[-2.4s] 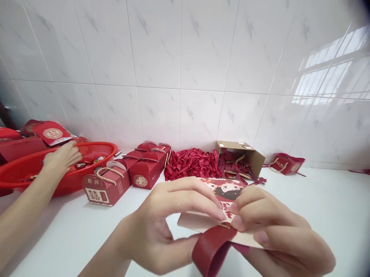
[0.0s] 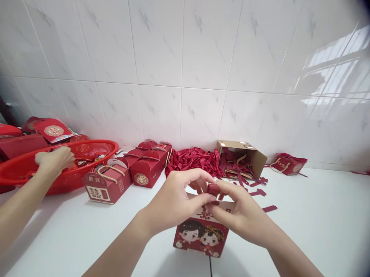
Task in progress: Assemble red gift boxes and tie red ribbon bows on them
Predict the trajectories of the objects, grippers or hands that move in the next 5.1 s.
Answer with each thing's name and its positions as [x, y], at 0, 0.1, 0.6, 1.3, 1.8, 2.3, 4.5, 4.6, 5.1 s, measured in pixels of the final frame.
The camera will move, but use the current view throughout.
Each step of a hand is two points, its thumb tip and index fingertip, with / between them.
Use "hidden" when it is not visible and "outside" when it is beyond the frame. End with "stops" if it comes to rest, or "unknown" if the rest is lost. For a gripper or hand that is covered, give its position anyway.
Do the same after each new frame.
tapered red gift box with cartoon couple and loop strap: [202, 228] [200, 228] [209, 240] [307, 186] stops
small square red gift box with gold lettering: [146, 169] [146, 169] [146, 169] [146, 169] [146, 169] [149, 178] [184, 215] [184, 216] [188, 221]
red satin ribbon: hidden hidden hidden hidden hidden hidden [258, 233] [234, 232] [209, 241]
left hand: [212, 196]/[217, 191] [213, 199]/[219, 195] [217, 201]/[225, 198] [164, 159]/[168, 161] [141, 148]/[136, 150] [156, 178]/[156, 171] [181, 200]/[186, 186] [182, 198]/[185, 191] [192, 211]/[194, 194]
right hand: [211, 204]/[208, 205] [213, 206]/[211, 208] [221, 203]/[216, 206] [347, 163]/[355, 160] unknown

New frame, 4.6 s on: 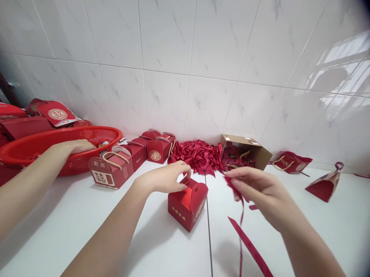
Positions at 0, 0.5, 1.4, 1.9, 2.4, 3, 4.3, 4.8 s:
small square red gift box with gold lettering: [188, 204] [191, 210] [190, 211] [190, 207] [196, 210] [202, 213] stops
red satin ribbon: [241, 223] [212, 229] [209, 229] [213, 223] [218, 216] [224, 232] [201, 199] [205, 197]
left hand: [186, 188]/[189, 181] [195, 200]/[198, 185] [200, 184]/[198, 190] [186, 192]/[180, 188] unknown
right hand: [235, 182]/[228, 178] [208, 187]/[210, 184] [206, 186]/[205, 180] unknown

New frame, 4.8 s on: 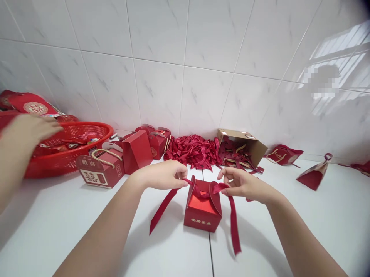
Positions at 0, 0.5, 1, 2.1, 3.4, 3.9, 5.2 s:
red satin ribbon: [203, 193] [205, 188] [207, 186] [215, 184] [215, 215] [221, 220] [224, 215]
left hand: [187, 184]/[179, 185] [180, 187]/[172, 191] [183, 167]/[178, 170] [189, 143]/[189, 133] [193, 129]/[179, 141] [196, 123]/[190, 129] [227, 168]/[209, 148]
right hand: [222, 192]/[222, 185] [241, 203]/[248, 196] [263, 184]/[267, 197] [270, 147]/[271, 134] [267, 140]/[258, 140] [269, 138]/[259, 136] [226, 169]/[224, 182]

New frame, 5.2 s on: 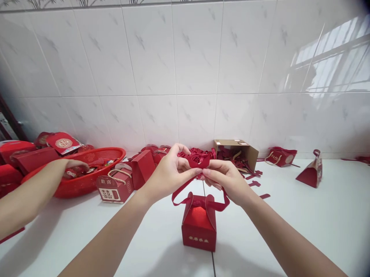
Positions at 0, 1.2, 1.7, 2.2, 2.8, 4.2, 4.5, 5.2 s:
red satin ribbon: [199, 199] [199, 200] [201, 206] [201, 206] [204, 211] [213, 204] [208, 202] [199, 209]
left hand: [202, 169]/[191, 157] [144, 191]/[151, 189] [183, 198]/[185, 195] [198, 211]/[203, 203] [198, 211]/[188, 204] [209, 202]/[213, 204] [202, 199]/[201, 200] [195, 209]/[185, 216]
right hand: [202, 169]/[203, 180] [260, 197]/[268, 208] [224, 205]/[220, 189] [209, 220]/[202, 202] [214, 210]/[218, 204] [219, 204]/[215, 205] [211, 208]/[206, 205] [204, 206]/[202, 213]

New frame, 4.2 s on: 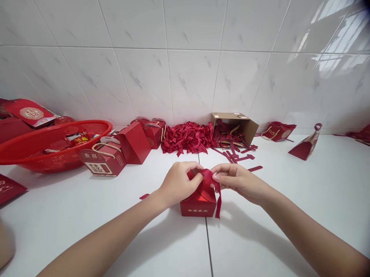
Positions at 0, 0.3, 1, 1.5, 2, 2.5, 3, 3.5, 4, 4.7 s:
small square red gift box with gold lettering: [198, 198] [198, 198] [195, 200] [195, 200] [195, 200] [197, 200] [197, 199] [196, 202] [193, 204] [193, 209]
red satin ribbon: [207, 178] [202, 176] [192, 183] [188, 177] [196, 176] [194, 181] [193, 183] [192, 183] [194, 179] [200, 204]
left hand: [202, 176]/[207, 177] [195, 173]/[195, 174] [188, 183]/[178, 188] [192, 161]/[192, 176] [197, 185]/[200, 169] [194, 185]/[195, 184] [189, 184]/[193, 183] [188, 183]/[194, 183] [192, 188]/[194, 185] [194, 193]/[199, 196]
right hand: [214, 178]/[209, 179] [205, 181]/[200, 178] [197, 180]/[195, 186] [194, 185]/[193, 191] [194, 176]/[198, 191] [196, 177]/[207, 177] [196, 185]/[193, 183] [195, 183]/[195, 191] [195, 182]/[191, 189] [217, 226]/[212, 212]

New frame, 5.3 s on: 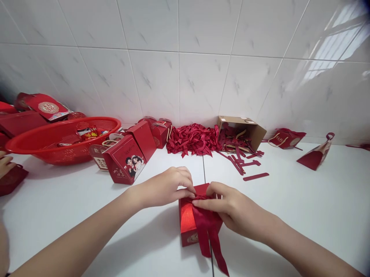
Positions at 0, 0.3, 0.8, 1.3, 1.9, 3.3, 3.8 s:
red satin ribbon: [202, 212] [202, 209] [202, 207] [203, 207] [203, 205] stops
left hand: [197, 195]/[199, 203] [192, 190]/[190, 196] [192, 201]/[195, 200] [201, 198]/[192, 200] [198, 201]/[185, 200] [205, 204]/[201, 202] [206, 200]/[201, 204]
right hand: [209, 207]/[193, 206] [202, 211]/[197, 209] [206, 213]/[191, 213] [206, 214]/[192, 214] [207, 212]/[192, 215] [218, 191]/[221, 189] [210, 189]/[218, 197]

